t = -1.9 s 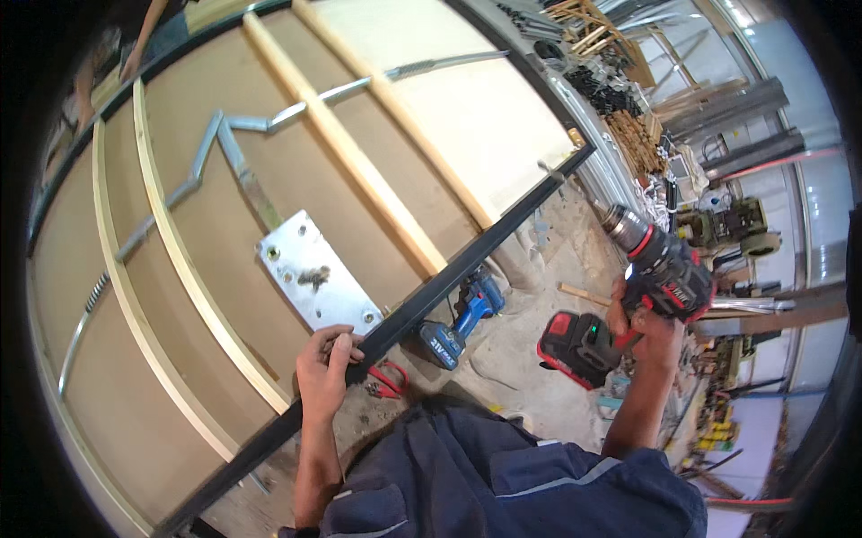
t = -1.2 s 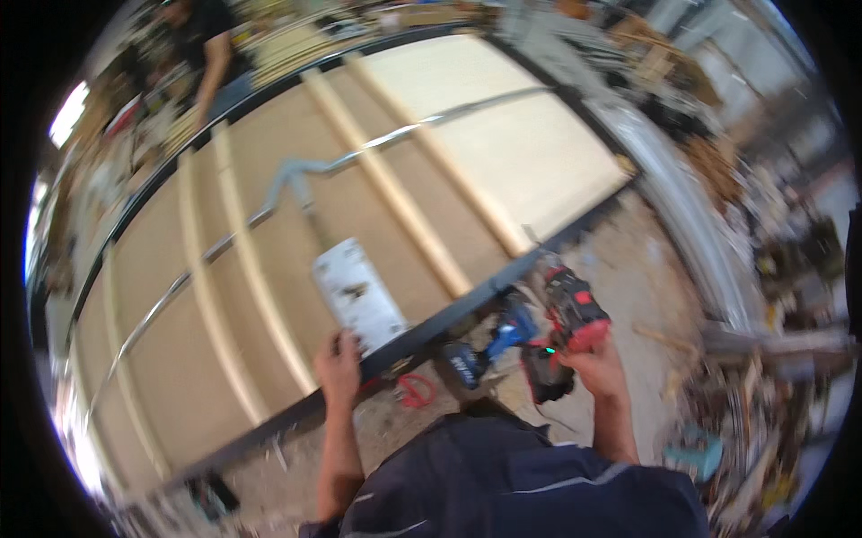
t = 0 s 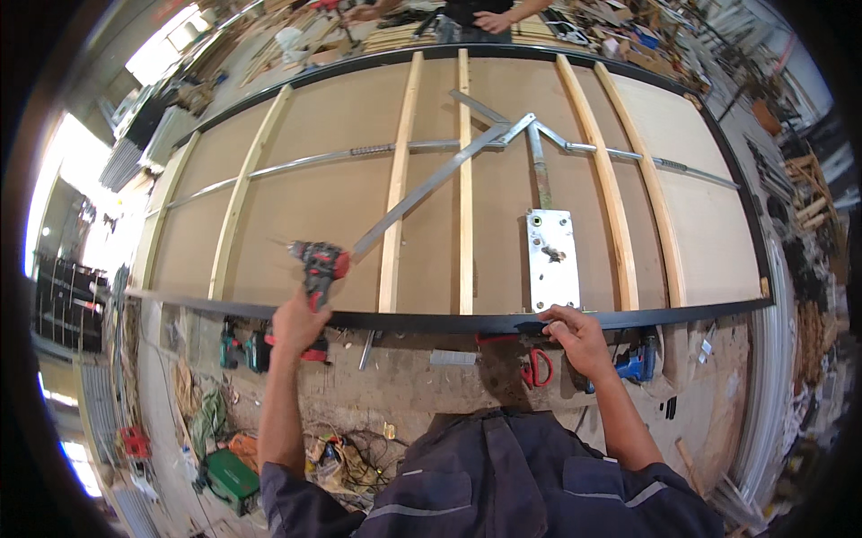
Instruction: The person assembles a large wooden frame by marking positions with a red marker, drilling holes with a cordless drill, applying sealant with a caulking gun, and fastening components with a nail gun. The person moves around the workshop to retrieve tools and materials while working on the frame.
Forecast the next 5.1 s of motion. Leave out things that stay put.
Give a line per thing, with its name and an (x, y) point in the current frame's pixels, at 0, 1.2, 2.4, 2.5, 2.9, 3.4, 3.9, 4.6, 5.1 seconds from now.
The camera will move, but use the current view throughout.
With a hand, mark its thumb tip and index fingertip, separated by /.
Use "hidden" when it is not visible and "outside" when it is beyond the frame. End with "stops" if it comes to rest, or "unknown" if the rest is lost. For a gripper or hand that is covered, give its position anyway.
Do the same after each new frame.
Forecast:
red and black cordless drill: (312, 289) (289, 286) stops
steel L-shaped try square: (431, 182) (477, 163) (456, 295) (434, 299) (402, 282) (404, 301) (449, 301) (514, 264) (510, 266)
red carpenter pencil: hidden hidden hidden hidden (512, 223) (512, 223) (504, 218) (561, 323) (571, 305)
left hand: (327, 310)/(306, 299) (382, 371)/(376, 354) (454, 412)/(459, 389) (441, 407)/(446, 383) (422, 390)/(423, 363) (425, 407)/(421, 380) (450, 415)/(453, 388) (499, 371)/(513, 346) (498, 376)/(518, 349)
right hand: (554, 326)/(545, 315) (532, 37)/(513, 56) (588, 368)/(581, 359) (561, 403)/(554, 395) (541, 423)/(540, 415) (522, 268)/(523, 261) (509, 239)/(512, 238) (530, 363)/(525, 367) (530, 348)/(527, 364)

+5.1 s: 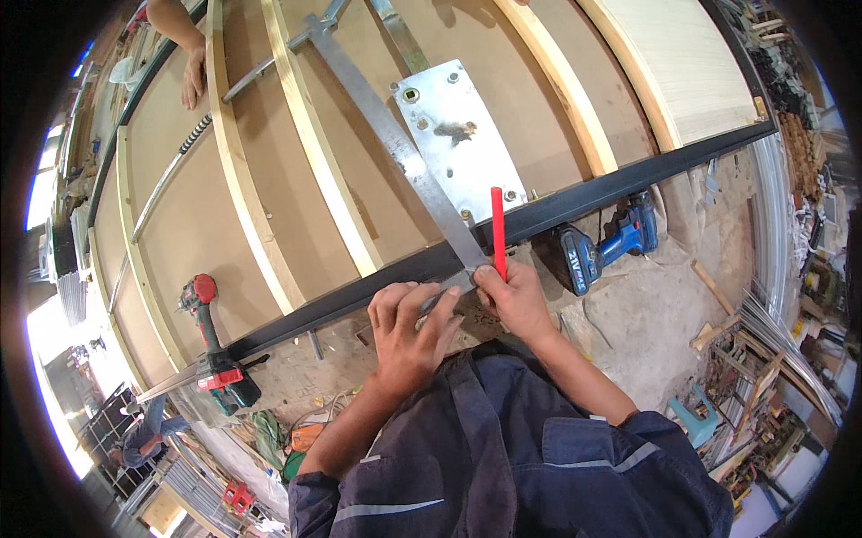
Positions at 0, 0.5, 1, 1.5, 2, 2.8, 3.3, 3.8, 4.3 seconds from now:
steel L-shaped try square: (411, 164) (427, 156) (420, 148) (417, 135) (415, 133) (424, 153) (425, 151) (429, 157) (431, 164)
red carpenter pencil: (498, 234) (501, 220) (504, 214) (499, 213) (498, 214) (495, 213) (577, 206) (553, 225) (536, 238)
left hand: (452, 324)/(458, 290) (446, 299)/(463, 267) stops
right hand: (479, 269)/(483, 291) (479, 266)/(479, 289) (478, 265)/(474, 288) (481, 268)/(478, 291) (484, 269)/(478, 291) (491, 265)/(484, 290) (548, 240)/(536, 235) (515, 250)/(519, 246) (505, 260)/(511, 256)

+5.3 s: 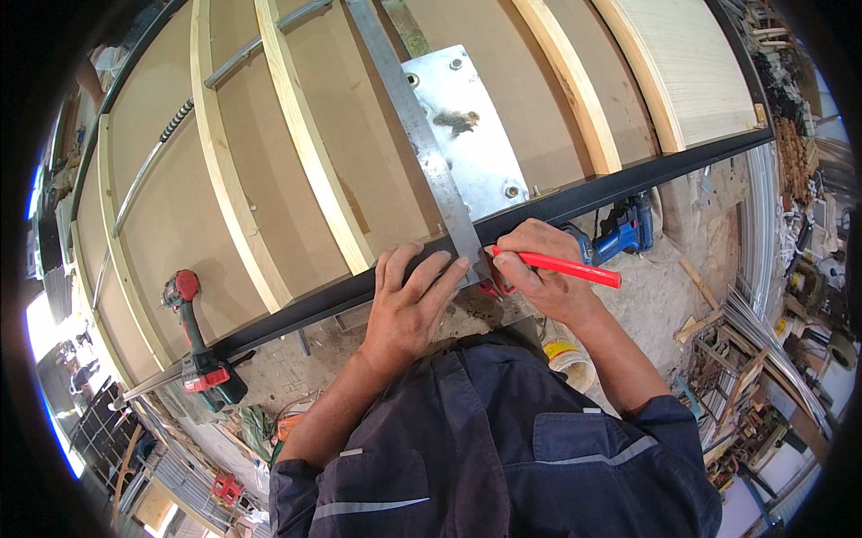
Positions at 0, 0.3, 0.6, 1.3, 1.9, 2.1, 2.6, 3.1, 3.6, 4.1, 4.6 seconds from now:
steel L-shaped try square: (428, 155) (427, 154) (427, 152) (427, 145) (422, 152) (413, 128) (404, 104) (407, 95) (410, 100) stops
red carpenter pencil: (555, 265) (555, 262) (556, 257) (600, 209) (530, 108) (502, 38) (374, 47) (385, 85) (386, 91) (386, 93) (381, 79)
left hand: (442, 301)/(464, 265) (443, 300)/(464, 265) (441, 300)/(464, 264) (447, 298)/(465, 263) (442, 303)/(459, 266) (443, 307)/(461, 272) (459, 322)/(472, 282) (494, 325)/(479, 290) (475, 332)/(480, 291) (475, 330)/(480, 291) (470, 318)/(477, 278)
right hand: (502, 261)/(507, 255) (501, 263)/(506, 262) (500, 260)/(507, 253) (550, 220)/(543, 222) (531, 142)/(515, 149) (509, 61)/(494, 69) (378, 35)/(357, 40) (383, 51)/(370, 58) (380, 53)/(372, 56) stops

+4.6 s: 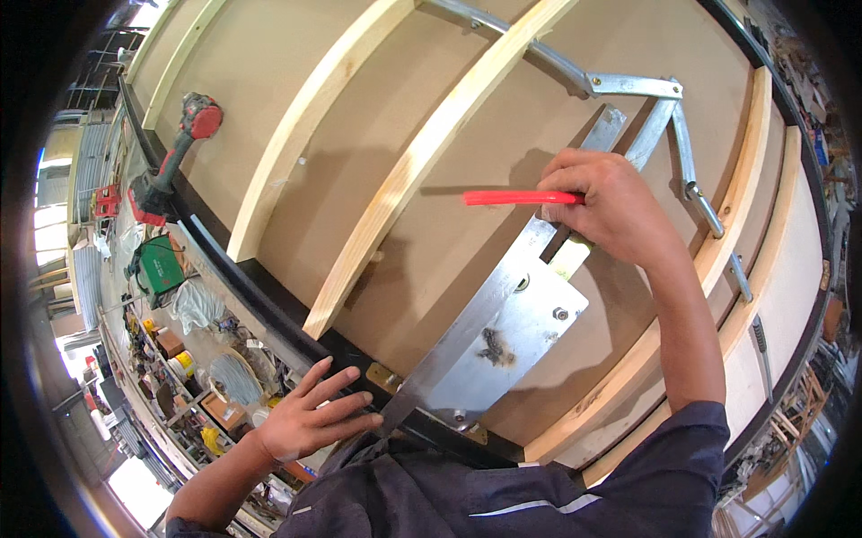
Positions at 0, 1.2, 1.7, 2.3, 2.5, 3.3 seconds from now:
steel L-shaped try square: (501, 282) (232, 279) (254, 257) (248, 219) (251, 218) (269, 228)
red carpenter pencil: (523, 198) (379, 485) (388, 432) (360, 373) (364, 365) (351, 340)
left hand: (346, 430)/(378, 420) (328, 407)/(316, 386) (309, 337)/(295, 315) (323, 330)/(306, 299) (329, 328)/(308, 293) (307, 332)/(300, 313)
right hand: (550, 207)/(545, 199) (347, 486)/(322, 476) (375, 447)/(379, 433) (353, 397)/(366, 385) (355, 388)/(367, 378) (389, 430)/(397, 417)

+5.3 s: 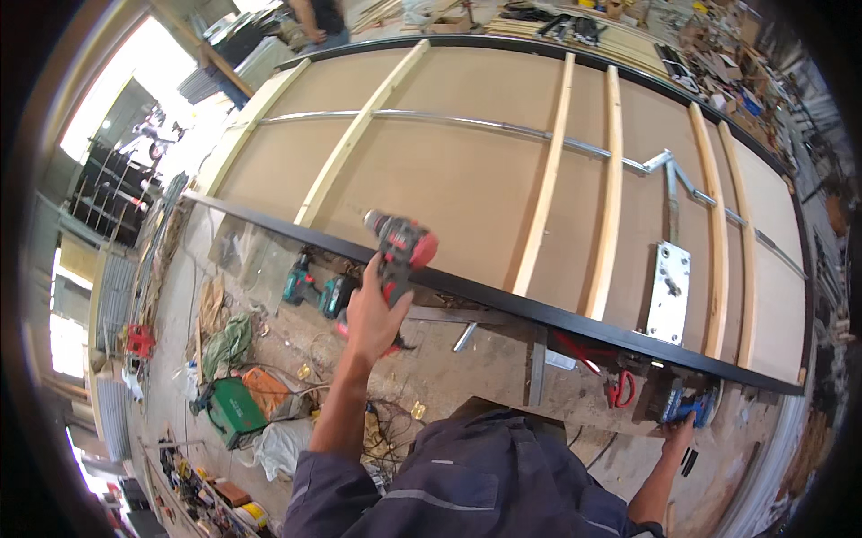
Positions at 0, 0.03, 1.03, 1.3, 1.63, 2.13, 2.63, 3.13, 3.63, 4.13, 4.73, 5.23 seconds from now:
red and black cordless drill: (388, 280) (390, 288) (405, 327) (408, 332) (419, 335) stops
blue cordless drill: (687, 406) (687, 407) (679, 401) (679, 406) (678, 405) (672, 404) (671, 409) (674, 410) (676, 410) (678, 424) (679, 421) (681, 404)
left hand: (408, 293)/(375, 253) (408, 305)/(374, 263) (419, 328)/(395, 301) (415, 326)/(396, 302) (467, 362)/(462, 352) (535, 421)/(530, 417) (498, 431)/(491, 427) (499, 434)/(493, 432) (495, 433)/(489, 433) (491, 438)/(486, 439) stops
right hand: (696, 410)/(683, 407) (696, 410)/(684, 406) (688, 404)/(676, 408) (686, 410)/(674, 413) (683, 407)/(672, 407) (674, 402)/(663, 402) (670, 409)/(660, 411) (674, 409)/(662, 411) (677, 408)/(665, 413) (678, 418)/(671, 415) (683, 414)/(673, 413) (684, 400)/(677, 404)

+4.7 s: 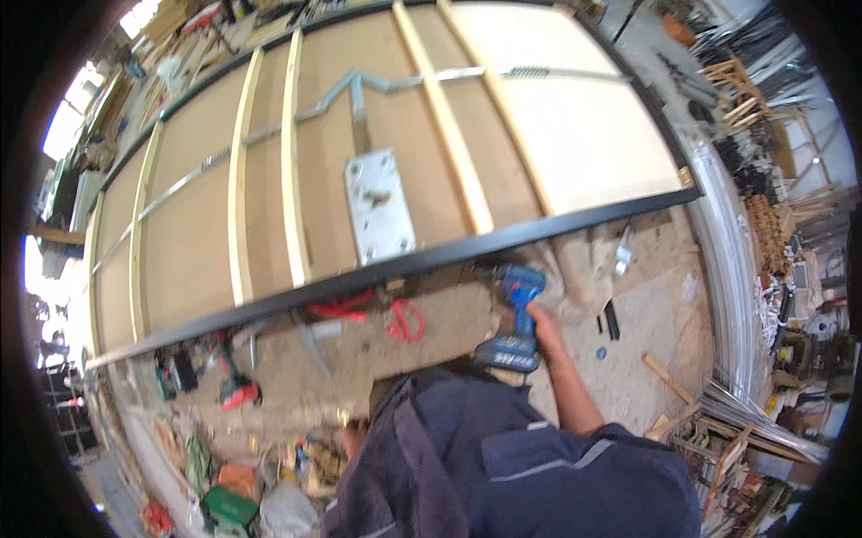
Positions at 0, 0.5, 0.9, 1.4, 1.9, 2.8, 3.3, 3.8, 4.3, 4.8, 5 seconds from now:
blue cordless drill: (519, 316) (504, 299) stops
left hand: (362, 418)/(363, 422) (367, 420)/(367, 422) (367, 422)/(369, 423) (361, 434)/(363, 437) (350, 463)/(355, 463) (412, 481)/(419, 480) (425, 480)/(434, 476) (395, 493)/(406, 492) (392, 502)/(401, 501) (247, 478)/(249, 462) (272, 477)/(250, 457)
right hand: (531, 302)/(521, 306) (520, 288)/(516, 296) (533, 296)/(530, 290) (433, 327)/(424, 316) (342, 378)/(345, 378) (371, 380)/(377, 371) (384, 369)/(390, 361) (417, 390)/(423, 386) (442, 422)/(450, 411) (462, 408)/(465, 407) (467, 410)/(468, 410)

